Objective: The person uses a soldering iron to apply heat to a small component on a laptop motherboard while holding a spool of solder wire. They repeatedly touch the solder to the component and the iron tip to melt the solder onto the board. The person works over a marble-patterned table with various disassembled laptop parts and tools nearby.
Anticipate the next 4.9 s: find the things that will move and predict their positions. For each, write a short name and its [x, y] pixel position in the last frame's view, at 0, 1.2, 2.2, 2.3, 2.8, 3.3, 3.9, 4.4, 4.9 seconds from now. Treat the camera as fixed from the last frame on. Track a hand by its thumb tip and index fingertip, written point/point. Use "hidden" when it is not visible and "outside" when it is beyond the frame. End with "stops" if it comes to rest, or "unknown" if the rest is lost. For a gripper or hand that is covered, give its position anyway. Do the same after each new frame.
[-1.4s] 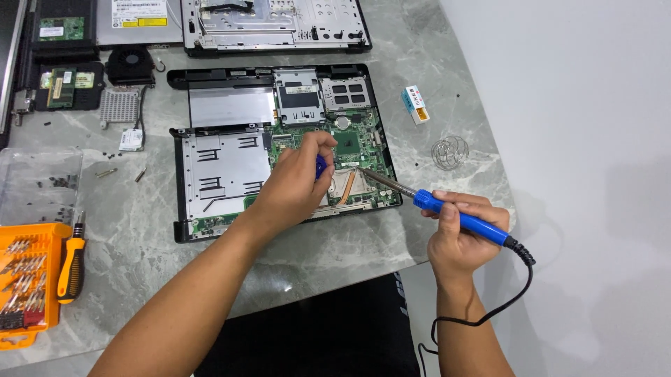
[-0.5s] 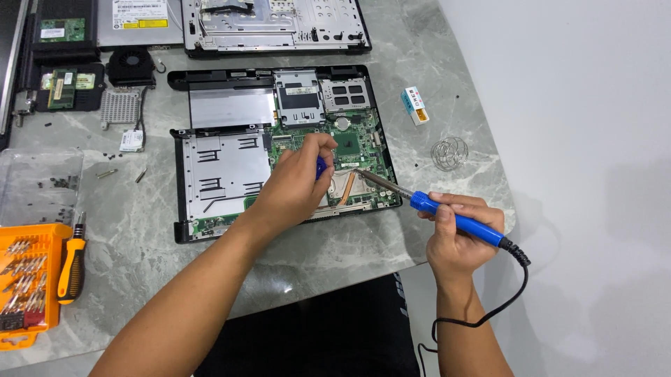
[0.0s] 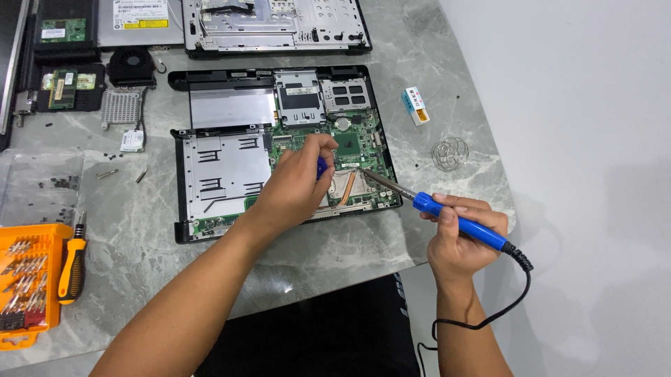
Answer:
blue-handled soldering iron: [439, 210] [436, 222] [420, 230] [420, 230] [416, 234] [424, 229] [421, 231] stops
right hand: [446, 201]/[451, 212] [443, 226]/[455, 229] [426, 234]/[435, 238] [426, 233]/[436, 237] [417, 236]/[427, 244] [431, 235]/[442, 239] [427, 235]/[437, 239] stops

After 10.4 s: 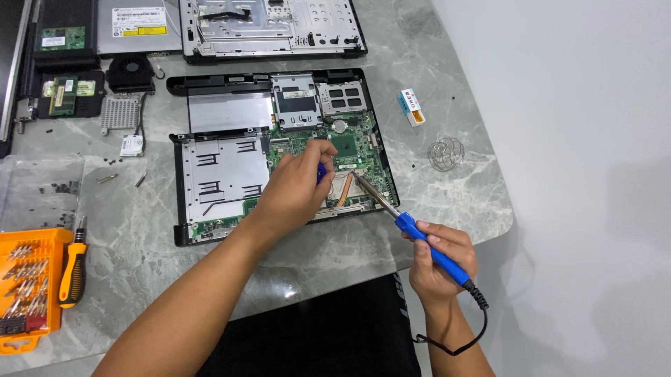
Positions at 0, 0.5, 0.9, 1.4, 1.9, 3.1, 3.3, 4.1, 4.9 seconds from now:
left hand: [331, 179]/[334, 155] [330, 179]/[334, 156] [330, 179]/[334, 156] [329, 179]/[334, 155] [330, 180]/[335, 156] [329, 180]/[334, 156] [329, 179]/[334, 156] [330, 181]/[334, 155] [327, 181]/[326, 143]

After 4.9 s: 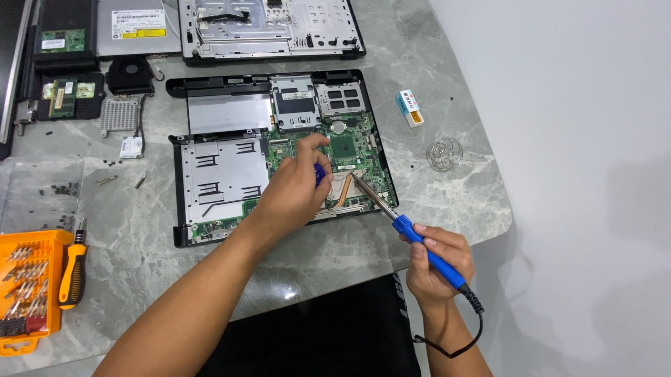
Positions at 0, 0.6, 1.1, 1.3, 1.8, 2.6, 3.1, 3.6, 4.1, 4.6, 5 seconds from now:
blue-handled soldering iron: [412, 235] [409, 236] [410, 236] [408, 234] [412, 235] [409, 236] [409, 233] [413, 234] [433, 230] [443, 228] [421, 240]
dark blue solder wire spool: [318, 174] [318, 175] [318, 174] [317, 174] [318, 174] [317, 173] [317, 173] [317, 173] [311, 169] [294, 159] [305, 166]
left hand: [325, 182]/[325, 144] [327, 181]/[327, 146] [327, 181]/[328, 147] [326, 181]/[328, 146] [327, 181]/[327, 146] [326, 179]/[326, 144] [326, 178]/[327, 145] [326, 179]/[327, 145] [324, 168]/[320, 138] [312, 150]/[286, 127] [325, 161]/[307, 136]
right hand: [416, 238]/[426, 243] [409, 239]/[420, 244] [410, 238]/[421, 243] [408, 236]/[420, 243] [413, 237]/[425, 244] [408, 239]/[419, 244] [408, 237]/[419, 242] [414, 236]/[424, 243] [436, 240]/[450, 243] [450, 251]/[469, 247] [423, 262]/[437, 262]

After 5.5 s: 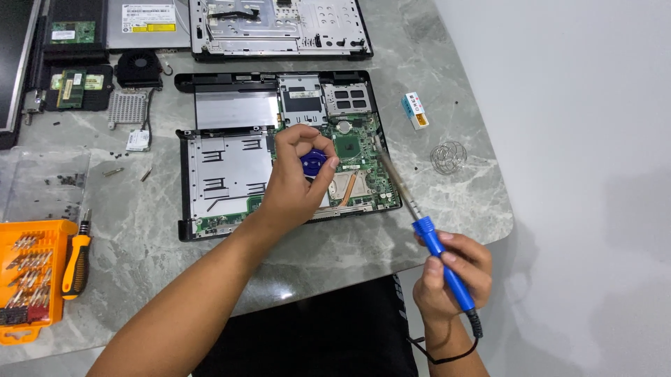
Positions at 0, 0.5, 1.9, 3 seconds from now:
blue-handled soldering iron: [431, 241] [465, 200] [525, 225] [424, 190]
dark blue solder wire spool: [312, 163] [301, 155] [305, 159] [246, 219]
left hand: [333, 160]/[316, 136] [317, 145]/[300, 127] [324, 149]/[311, 131] [264, 217]/[262, 203]
right hand: [434, 259]/[449, 259] [463, 212]/[473, 218] [533, 229]/[542, 237] [385, 221]/[388, 215]

